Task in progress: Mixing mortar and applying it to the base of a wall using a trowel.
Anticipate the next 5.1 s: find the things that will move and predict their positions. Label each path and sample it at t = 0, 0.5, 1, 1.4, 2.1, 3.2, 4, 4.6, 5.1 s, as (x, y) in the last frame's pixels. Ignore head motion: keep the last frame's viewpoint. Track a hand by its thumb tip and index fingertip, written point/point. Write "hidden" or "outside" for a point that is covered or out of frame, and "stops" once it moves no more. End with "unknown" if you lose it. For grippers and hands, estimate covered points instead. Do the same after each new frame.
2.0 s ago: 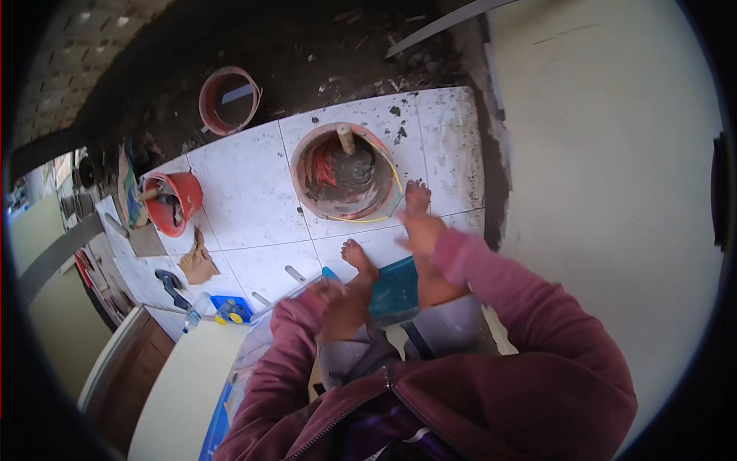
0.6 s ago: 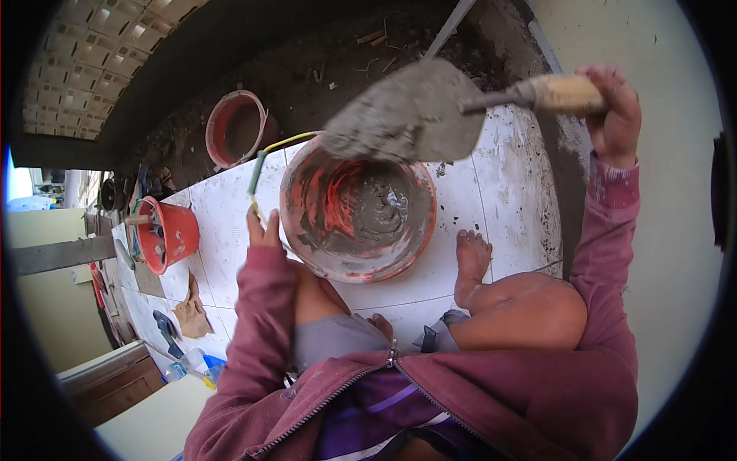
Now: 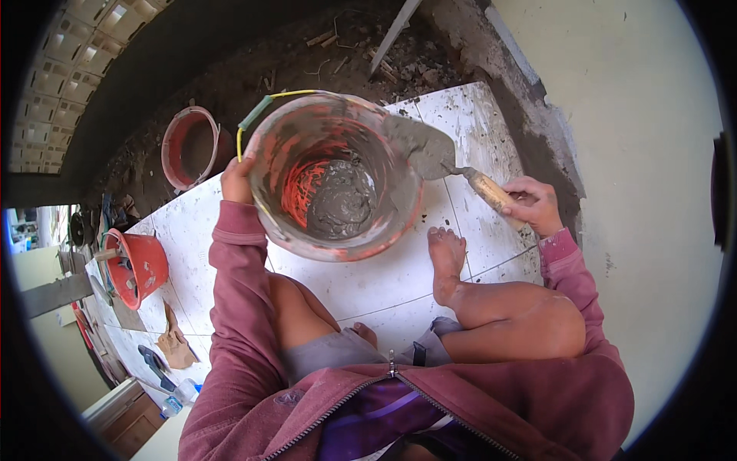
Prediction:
orange mortar bucket with yellow handle: (334, 179) (331, 180) (325, 180) (312, 179) (290, 181) (402, 162) (402, 171) (382, 159) (381, 155)
steel trowel with wooden handle: (449, 165) (460, 156) (416, 188) (440, 189) (426, 157) (470, 224) (442, 172) (492, 139) (500, 127)
left hand: (248, 155)/(256, 155) (249, 164)/(255, 159) (243, 163)/(253, 161) (230, 172)/(248, 163) (220, 188)/(234, 181) (353, 189)/(340, 134) (339, 218)/(319, 166) (308, 199)/(294, 151) (309, 201)/(290, 154)
right hand: (509, 204)/(509, 179) (492, 228)/(485, 194) (464, 205)/(450, 186) (459, 234)/(455, 212) (435, 175)/(433, 181) (495, 250)/(502, 243) (459, 195)/(470, 187) (487, 163)/(498, 163) (491, 141)/(497, 139)

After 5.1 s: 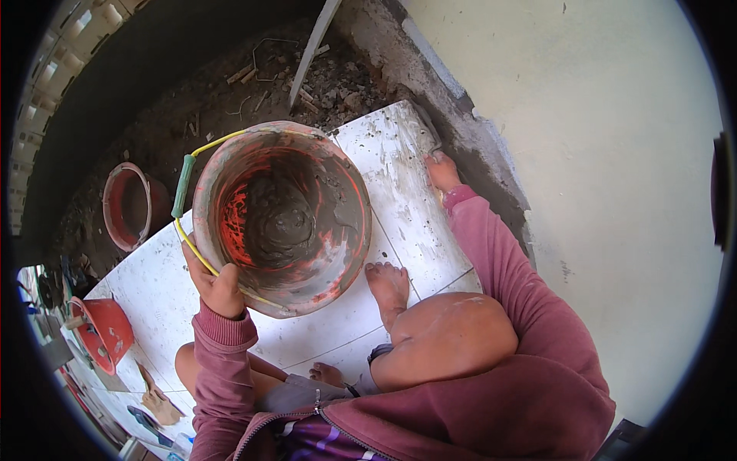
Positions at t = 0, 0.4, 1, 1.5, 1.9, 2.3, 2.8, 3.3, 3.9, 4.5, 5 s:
orange mortar bucket with yellow handle: (282, 219) (281, 218) (284, 217) (281, 221) (294, 223) (303, 227) (304, 222) (303, 223) (293, 212) stops
steel trowel with wooden handle: (432, 141) (446, 143) (436, 133) (459, 153) (352, 229) (379, 231) (355, 192) (352, 187) (387, 183) (442, 158) (466, 161)
left hand: (229, 268)/(203, 222) (230, 264)/(202, 218) (234, 262)/(210, 215) (234, 265)/(211, 217) (270, 268)/(237, 220) (289, 277)/(259, 228) (289, 276)/(258, 222) (285, 277)/(258, 224) (246, 253)/(218, 203) (233, 253)/(208, 204) (235, 252)/(214, 202)
right hand: (423, 157)/(431, 153) (439, 156)/(441, 157) (429, 145)/(434, 148) (452, 172)/(453, 180) (377, 263)/(387, 250) (401, 264)/(411, 252) (382, 212)/(389, 202) (375, 206)/(384, 195) (402, 212)/(413, 200) (434, 181)/(443, 180) (453, 189)/(458, 179)

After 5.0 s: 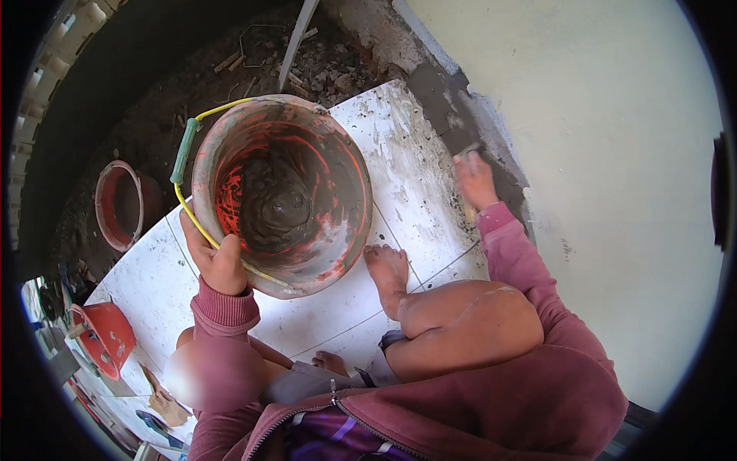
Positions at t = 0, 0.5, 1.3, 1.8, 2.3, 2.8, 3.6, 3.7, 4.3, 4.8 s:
orange mortar bucket with yellow handle: (282, 196) (286, 196) (288, 196) (290, 196) (286, 197) (298, 205) (292, 196) stops
steel trowel with wooden handle: (462, 141) (439, 132) (434, 119) (424, 113) (460, 137) (335, 205) (353, 168) (389, 166) (458, 163) (462, 178)
left hand: (229, 241)/(205, 190) (237, 243)/(210, 189) (239, 239)/(216, 185) (242, 238)/(218, 187) (241, 241)/(212, 187) (273, 251)/(247, 197) (240, 234)/(212, 184) (226, 231)/(203, 182) (227, 231)/(206, 182) (232, 227)/(211, 179)
right hand: (449, 169)/(454, 158) (431, 153)/(441, 154) (425, 142)/(435, 147) (421, 135)/(430, 136) (446, 164)/(454, 160) (358, 231)/(370, 225) (375, 199)/(385, 188) (399, 200)/(410, 193) (453, 187)/(460, 186) (456, 203)/(464, 199)

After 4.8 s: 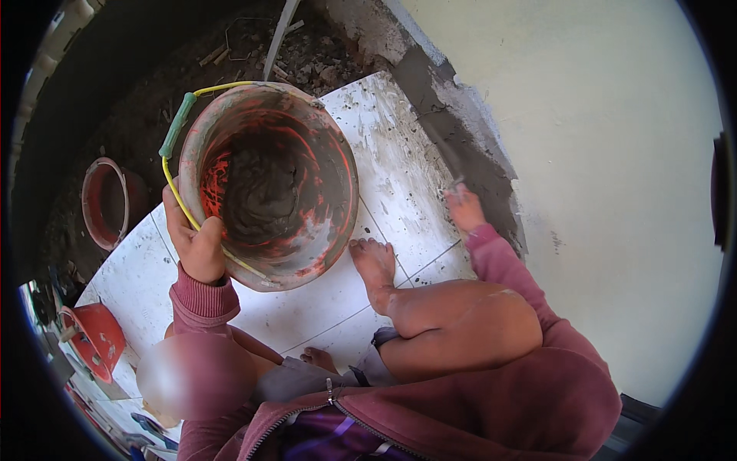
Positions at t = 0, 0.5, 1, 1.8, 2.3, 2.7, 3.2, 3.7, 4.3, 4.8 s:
orange mortar bucket with yellow handle: (269, 186) (270, 185) (271, 186) (277, 187) (277, 190) (283, 192) (292, 198) (302, 183) (294, 190) (292, 187)
steel trowel with wooden handle: (451, 169) (451, 142) (437, 153) (437, 139) (456, 125) (334, 213) (330, 162) (382, 176) (438, 180) (443, 179)
left hand: (212, 221)/(191, 171) (214, 222)/(194, 172) (217, 223)/(195, 170) (224, 225)/(199, 169) (230, 226)/(204, 168) (253, 231)/(223, 167) (276, 242)/(252, 181) (252, 202)/(238, 147) (240, 228)/(213, 174) (233, 226)/(209, 170)
right hand: (445, 195)/(453, 191) (446, 162)/(449, 165) (435, 176)/(444, 173) (430, 158)/(442, 159) (446, 144)/(450, 143) (362, 240)/(375, 233) (350, 198)/(360, 186) (398, 214)/(410, 204) (440, 205)/(448, 203) (438, 202)/(447, 200)

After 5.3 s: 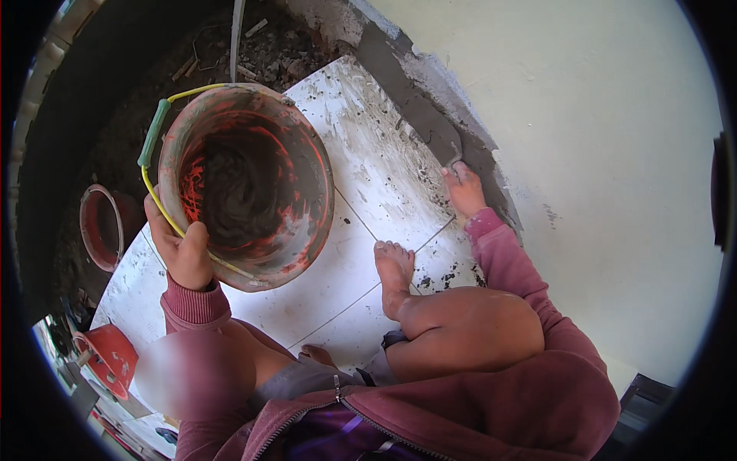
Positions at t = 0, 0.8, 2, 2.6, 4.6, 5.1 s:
steel trowel with wooden handle: (447, 148) (419, 123) (431, 164) (457, 136) (433, 139) (433, 133)
left hand: (194, 229)/(171, 178) (199, 222)/(175, 170) (199, 222)/(173, 169) (201, 224)/(173, 169) (202, 222)/(179, 169) (208, 225)/(182, 168)
right hand: (443, 171)/(449, 173) (416, 150)/(428, 149) (431, 184)/(441, 181) (444, 163)/(450, 163) (428, 165)/(438, 161) (428, 157)/(438, 154)

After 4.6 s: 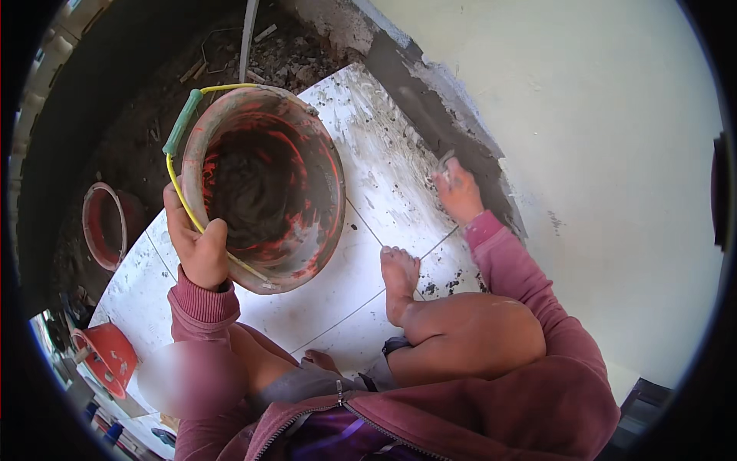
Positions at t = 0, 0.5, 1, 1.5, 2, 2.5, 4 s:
orange mortar bucket with yellow handle: (263, 188) (268, 189) (261, 190) (260, 192) (260, 193) (260, 195) (233, 188)
steel trowel with wooden handle: (440, 148) (440, 141) (460, 139) (446, 115) (432, 105) (430, 86) (410, 136)
right hand: (434, 173)/(444, 169) (435, 165)/(445, 162) (450, 160)/(460, 157) (437, 139)/(446, 139) (427, 125)/(440, 125) (418, 110)/(428, 111) (407, 159)/(407, 151)

